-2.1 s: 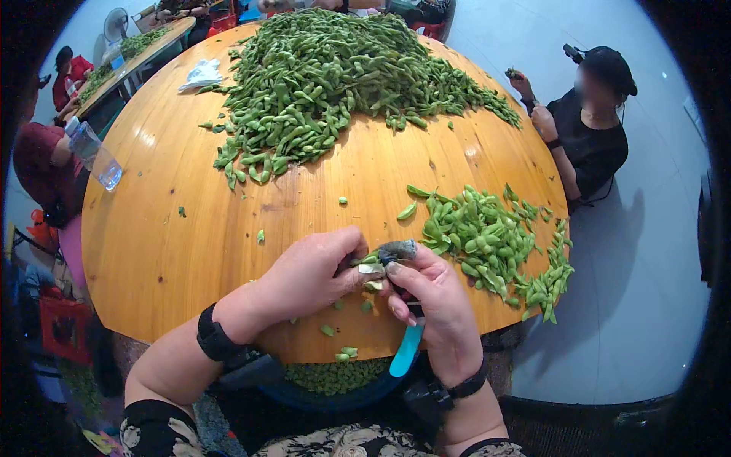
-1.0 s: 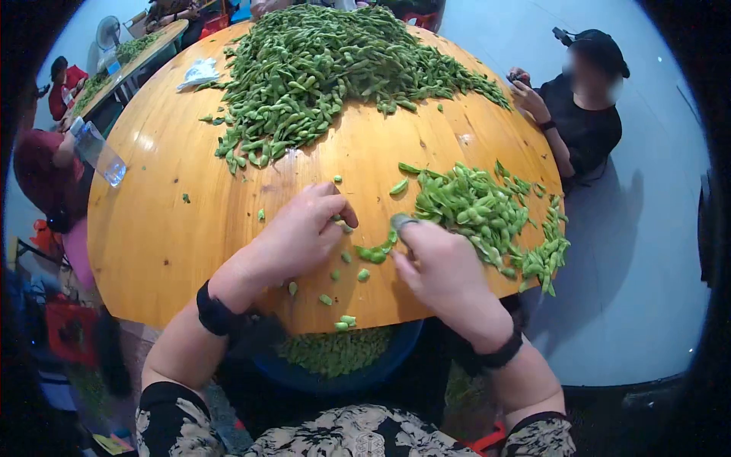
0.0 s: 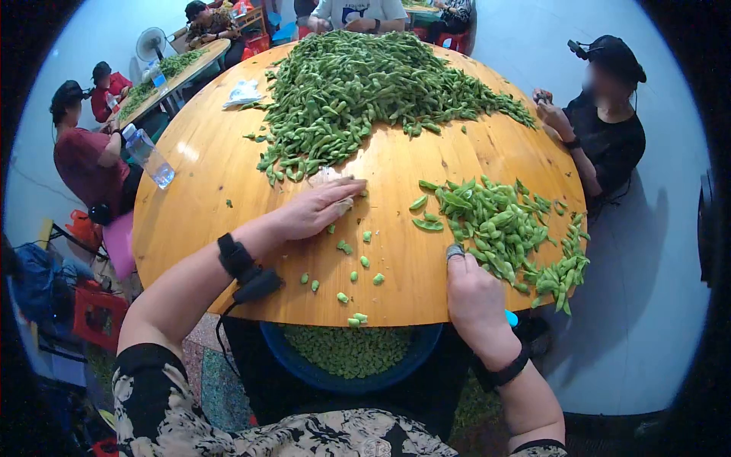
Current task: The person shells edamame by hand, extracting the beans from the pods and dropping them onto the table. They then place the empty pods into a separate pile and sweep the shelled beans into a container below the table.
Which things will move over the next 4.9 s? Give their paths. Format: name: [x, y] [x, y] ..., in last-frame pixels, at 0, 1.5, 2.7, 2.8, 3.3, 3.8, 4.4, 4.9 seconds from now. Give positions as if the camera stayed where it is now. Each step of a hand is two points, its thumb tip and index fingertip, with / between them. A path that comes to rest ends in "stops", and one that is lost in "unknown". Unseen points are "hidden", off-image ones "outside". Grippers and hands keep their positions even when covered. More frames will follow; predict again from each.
small knife with turquoise handle: [509, 318] [510, 317] [514, 316] [498, 313] [403, 293] stops
green edamame pod: hidden hidden hidden [322, 160] [370, 216] [370, 216] [370, 219] [375, 221]
left hand: [347, 206]/[364, 186] [381, 292]/[395, 259] [337, 180]/[334, 177] [330, 188]/[328, 187] [364, 213]/[373, 201] [361, 225]/[374, 203] [361, 227]/[375, 206] [367, 224]/[377, 208]
right hand: [461, 274]/[458, 257] [459, 280]/[459, 259] [461, 280]/[459, 255] [456, 275]/[453, 252] [383, 228]/[375, 231] [382, 226]/[374, 230] [375, 230]/[369, 235] [383, 224]/[377, 229]

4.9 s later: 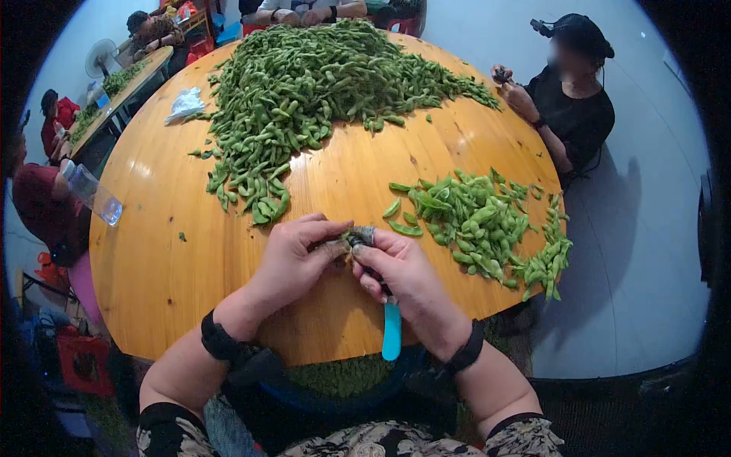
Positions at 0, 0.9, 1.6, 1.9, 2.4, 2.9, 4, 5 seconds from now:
small knife with turquoise handle: [392, 319] [390, 316] [426, 316] [458, 325] [414, 337] [401, 336] [388, 342] [461, 319]
green edamame pod: [347, 238] [344, 231] [388, 224] [406, 229] stops
short green edamame pod: hidden hidden [343, 250] [345, 249] [371, 248] [365, 251] [364, 255] hidden
left hand: [341, 247]/[350, 227] [344, 237]/[347, 226] [318, 247]/[326, 241] [337, 255]/[338, 243] [365, 258]/[370, 244] [361, 260]/[367, 249] [355, 259]/[358, 249] [288, 221]/[278, 212]
right hand: [360, 246]/[353, 252] [358, 245]/[350, 253] [409, 238]/[398, 237] [434, 257]/[423, 255] [384, 270]/[374, 278] [378, 268]/[368, 272] [373, 268]/[362, 268] [457, 252]/[449, 254]

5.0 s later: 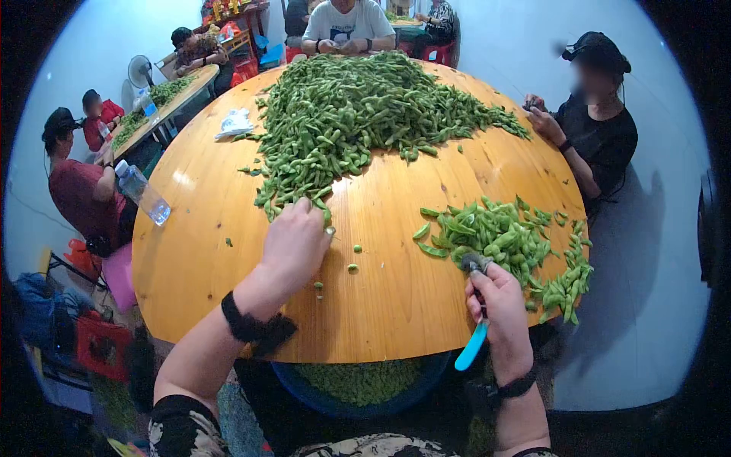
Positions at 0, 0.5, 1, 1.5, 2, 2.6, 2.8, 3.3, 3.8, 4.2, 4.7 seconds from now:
small knife with turquoise handle: [476, 334] [435, 338] [421, 338] [419, 335] [421, 341] [426, 352] [432, 343] [424, 340] [414, 345] [418, 336] [417, 337]
green edamame pod: [323, 213] [390, 250] [387, 262] [389, 259] [396, 258] [370, 254] [367, 253] [366, 253] hidden hidden hidden
left hand: [328, 235]/[319, 227] [383, 265]/[388, 247] [378, 272]/[389, 249] [381, 260]/[390, 249] [387, 260]/[397, 248] [379, 260]/[385, 256] [372, 252]/[383, 238] [368, 265]/[377, 221] [366, 271]/[379, 232] [368, 273]/[378, 233] [362, 270]/[374, 234]
right hand: [476, 271]/[468, 273] [412, 272]/[399, 268] [399, 274]/[389, 280] [402, 270]/[395, 273] [402, 272]/[398, 277] [387, 296]/[375, 292] [402, 279]/[391, 270] [389, 274]/[377, 270] [382, 281]/[372, 279] [382, 270]/[374, 270] [379, 271]/[370, 263]

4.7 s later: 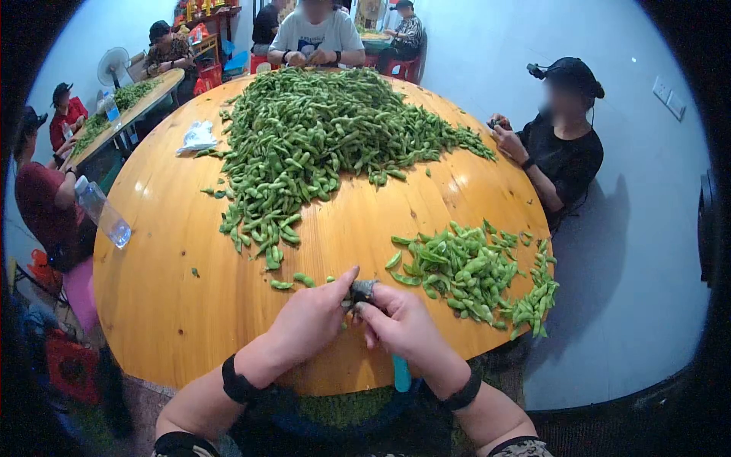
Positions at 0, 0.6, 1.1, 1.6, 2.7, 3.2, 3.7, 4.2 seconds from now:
small knife with turquoise handle: [401, 368] [397, 371] [404, 361] [419, 345] [430, 365] [419, 365] [405, 366] [402, 359]
green edamame pod: hidden hidden [354, 285] [381, 276] hidden hidden hidden hidden
green edamame pod: hidden hidden hidden hidden [357, 285] [375, 294] [367, 294] [358, 288]
left hand: [340, 305]/[351, 268] [337, 306]/[354, 273] [347, 288]/[352, 277] [318, 285]/[329, 283] [345, 298]/[353, 284] [365, 308]/[382, 279] [358, 304]/[370, 282] [349, 289]/[362, 283]
right hand: [359, 307]/[349, 298] [357, 304]/[347, 294] [368, 298]/[357, 298] [402, 283]/[393, 275] [395, 312]/[387, 316] [389, 310]/[380, 315] [379, 305]/[375, 313] [378, 297]/[367, 297]

